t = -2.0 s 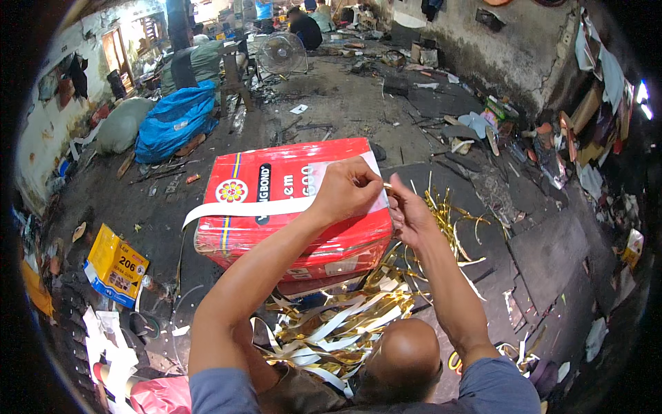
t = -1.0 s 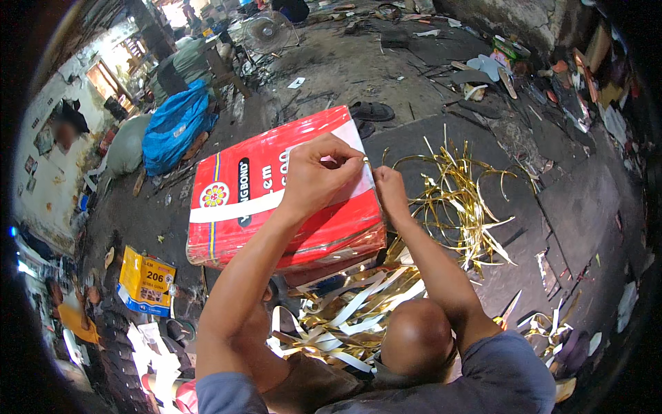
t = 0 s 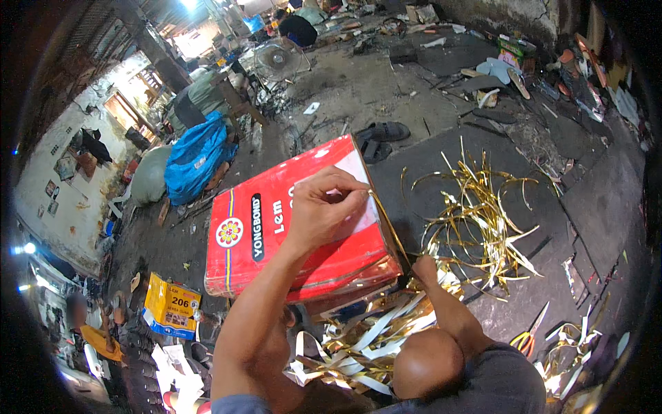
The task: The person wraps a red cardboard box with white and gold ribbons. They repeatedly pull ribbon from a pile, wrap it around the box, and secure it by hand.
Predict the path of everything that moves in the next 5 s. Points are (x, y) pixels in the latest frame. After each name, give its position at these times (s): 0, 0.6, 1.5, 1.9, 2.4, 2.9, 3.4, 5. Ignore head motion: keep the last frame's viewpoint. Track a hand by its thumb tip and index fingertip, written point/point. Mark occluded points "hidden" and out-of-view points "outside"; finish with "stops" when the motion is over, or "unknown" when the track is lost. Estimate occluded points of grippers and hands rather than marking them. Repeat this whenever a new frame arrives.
white and gold ribbon strip: hidden hidden hidden (386, 309) (326, 303) (258, 234) (255, 232) (266, 227)
left hand: (360, 194)/(363, 192) (352, 209)/(364, 192) (365, 250)/(372, 216) (367, 349)/(373, 313) (315, 379)/(311, 340) (185, 270)/(192, 277) (353, 204)/(349, 187) (361, 195)/(360, 191)
right hand: (417, 263)/(417, 265) (430, 259)/(435, 258) (406, 299)/(406, 283) (404, 307)/(403, 298) (448, 186)/(407, 129) (357, 186)/(362, 183) (362, 197)/(366, 180) (371, 179)/(388, 179)

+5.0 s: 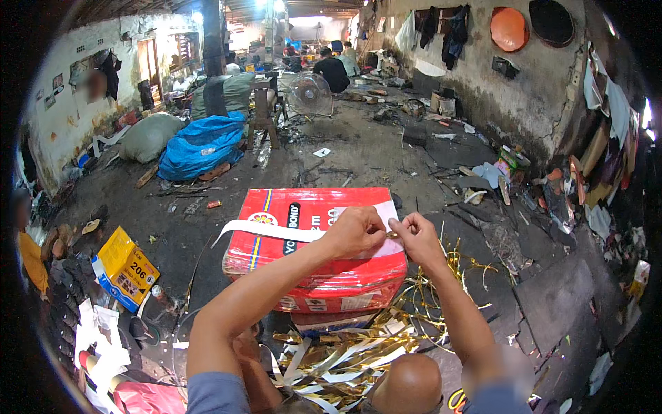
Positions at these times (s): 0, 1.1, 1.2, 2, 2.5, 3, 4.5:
white and gold ribbon strip: (290, 234) (303, 244) (305, 246) (324, 248) (375, 237) (375, 277) hidden
left hand: (383, 234)/(381, 232) (388, 235)/(386, 236) (388, 236)/(387, 237) (385, 231)/(386, 231) (381, 231)/(381, 232) (379, 234)/(383, 233) (335, 358)/(324, 352)
right hand: (391, 225)/(401, 230) (395, 212)/(395, 223) (396, 216)/(395, 227) (387, 250)/(384, 260) (376, 288)/(377, 290) (382, 310)/(387, 309) (404, 331)/(403, 331)

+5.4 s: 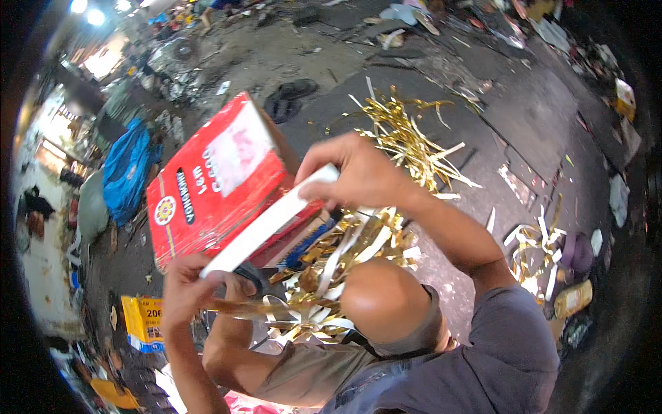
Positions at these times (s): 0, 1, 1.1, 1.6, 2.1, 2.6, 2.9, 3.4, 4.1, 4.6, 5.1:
white and gold ribbon strip: (253, 238) (187, 211) (187, 211) (193, 205) (198, 204) (204, 204) (203, 204) (209, 203) (299, 136) (322, 169) (315, 167)
left hand: (224, 271)/(223, 272) (258, 152)/(257, 150) (260, 153)/(257, 151) (262, 150)/(260, 148) (258, 147)/(257, 146) (271, 136)/(271, 139) (272, 132)/(272, 133) (271, 131)/(270, 132) (267, 134)/(269, 133) (272, 131)/(274, 128) (260, 143)/(264, 133)
right hand: (303, 194)/(302, 190) (270, 146)/(268, 138) (269, 147)/(267, 139) (275, 138)/(276, 130) (270, 132)/(273, 127) (276, 116)/(289, 133) (284, 114)/(286, 127) (273, 100)/(289, 107) (335, 179)/(336, 183) (348, 196)/(351, 198) (359, 195)/(363, 194)

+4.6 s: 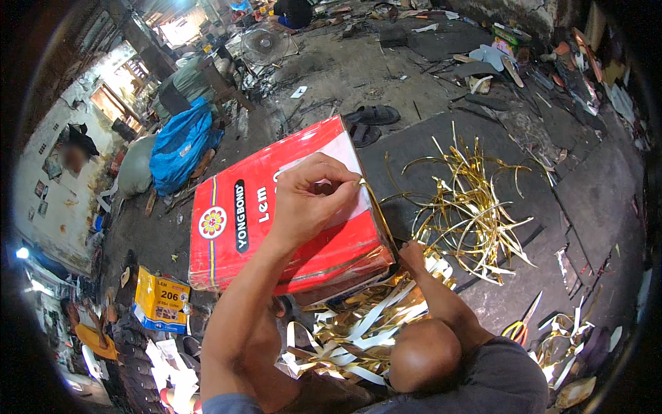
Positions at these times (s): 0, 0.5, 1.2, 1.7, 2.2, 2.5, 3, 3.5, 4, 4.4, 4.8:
white and gold ribbon strip: hidden hidden hidden (389, 309) (284, 347) (302, 362) (226, 243) (238, 242) (234, 236) (238, 232) (240, 232)
left hand: (348, 185)/(352, 182) (332, 197)/(341, 188) (406, 318)/(406, 309) (378, 329)/(375, 323) (173, 328)/(163, 312) (225, 377)/(225, 366) (155, 260)/(156, 262) (336, 202)/(323, 188) (331, 206)/(329, 199) (332, 200)/(327, 195) (328, 192)/(326, 190)
right hand: (398, 248)/(400, 250) (408, 248)/(412, 248) (451, 219)/(444, 219) (399, 300)/(391, 288) (326, 369)/(323, 343) (373, 349)/(339, 314) (315, 223)/(323, 226) (332, 194)/(334, 176) (345, 208)/(346, 194) (345, 192)/(348, 182) (346, 182)/(357, 173)

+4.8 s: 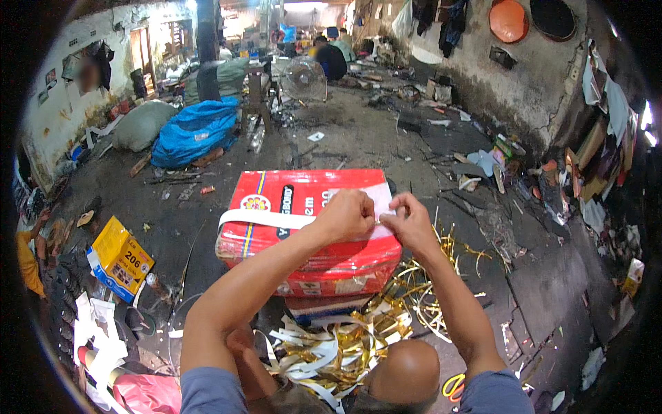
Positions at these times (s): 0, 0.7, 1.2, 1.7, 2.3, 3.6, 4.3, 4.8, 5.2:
white and gold ribbon strip: (281, 219) (294, 226) (300, 225) (326, 229) (379, 254) (384, 258) (425, 310) (428, 295) (377, 292)
left hand: (369, 218)/(367, 217) (391, 216)/(388, 216) (387, 217)/(385, 216) (381, 216)/(382, 216) (389, 215)/(391, 215) (387, 218)/(397, 212) (425, 281)/(424, 263) (341, 330)/(337, 339) (286, 306)/(283, 304)
right hand: (383, 217)/(393, 213) (407, 207)/(400, 223) (397, 196)/(392, 206) (377, 245)/(371, 250) (372, 282)/(373, 287) (387, 295)/(390, 296) (429, 277)/(430, 278) (517, 218)/(514, 221) (489, 243)/(486, 250)

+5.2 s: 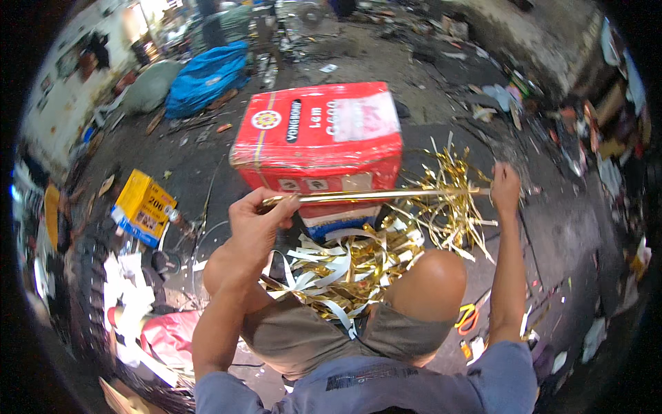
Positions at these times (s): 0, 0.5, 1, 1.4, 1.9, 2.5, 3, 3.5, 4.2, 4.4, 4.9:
white and gold ribbon strip: (385, 195) (391, 206) (412, 235) (454, 178) hidden hidden hidden hidden hidden hidden hidden
white and gold ribbon strip: hidden hidden hidden (349, 257) (370, 239) (362, 226) (418, 213) (324, 223) (320, 152) (311, 126) (290, 139)
left hand: (295, 201)/(293, 200) (378, 206)/(381, 214) (395, 225)/(400, 231) (355, 252)/(346, 252) (391, 263)/(387, 257) (372, 243)/(350, 216) (373, 292)/(369, 263) (286, 185)/(281, 194) (272, 127)/(265, 135) (235, 127)/(232, 129) (386, 130)/(382, 114)
right hand: (499, 163)/(496, 171) (418, 206)/(413, 205) (418, 233)/(420, 241) (476, 180)/(478, 174) (399, 259)/(381, 233) (389, 186)/(392, 185) (384, 164)/(380, 169) (363, 256)/(359, 250) (380, 165)/(376, 172) (388, 127)/(389, 134) (385, 124)/(392, 114)

